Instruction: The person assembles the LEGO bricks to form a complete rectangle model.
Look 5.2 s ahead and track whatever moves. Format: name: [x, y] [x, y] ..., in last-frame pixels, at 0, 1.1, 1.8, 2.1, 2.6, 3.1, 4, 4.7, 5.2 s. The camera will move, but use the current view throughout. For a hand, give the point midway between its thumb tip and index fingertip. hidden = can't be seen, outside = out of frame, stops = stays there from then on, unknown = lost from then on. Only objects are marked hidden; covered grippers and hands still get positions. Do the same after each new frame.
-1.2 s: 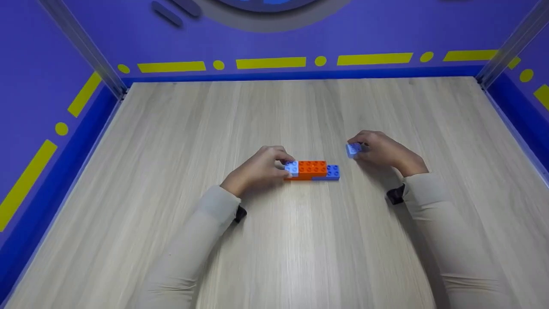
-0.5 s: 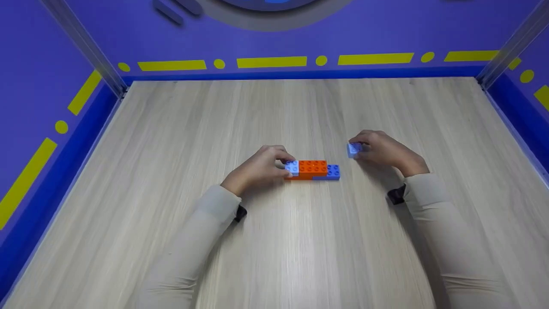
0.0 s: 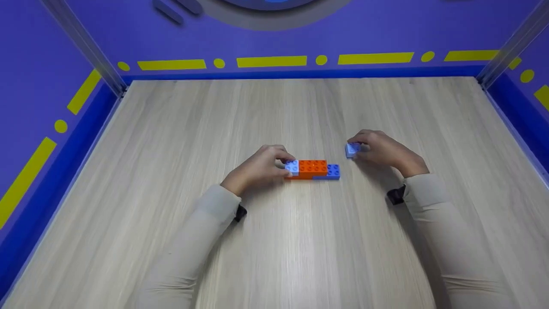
small light blue LEGO brick: [353, 150] [346, 153] [341, 156] [338, 158] [336, 160] [335, 163] [334, 166] stops
right hand: [354, 153] [350, 156] [344, 160] [341, 161] [338, 165] [336, 168] [335, 171] stops

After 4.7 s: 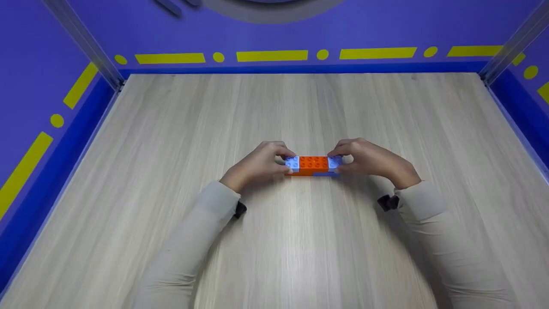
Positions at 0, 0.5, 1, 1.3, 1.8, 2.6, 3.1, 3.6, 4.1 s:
small light blue LEGO brick: [335, 163] [334, 164] [334, 164] [334, 164] [334, 164] [335, 157] [335, 143] [333, 132] [332, 131]
orange and blue LEGO assembly: [313, 167] [313, 166] [313, 166] [312, 166] [313, 166] [314, 161] [314, 147] [312, 136] [312, 136]
left hand: [297, 168] [297, 168] [297, 169] [297, 168] [297, 168] [293, 160] [293, 142] [292, 133] [292, 133]
right hand: [335, 168] [335, 169] [335, 169] [335, 168] [335, 168] [338, 160] [338, 144] [338, 132] [337, 130]

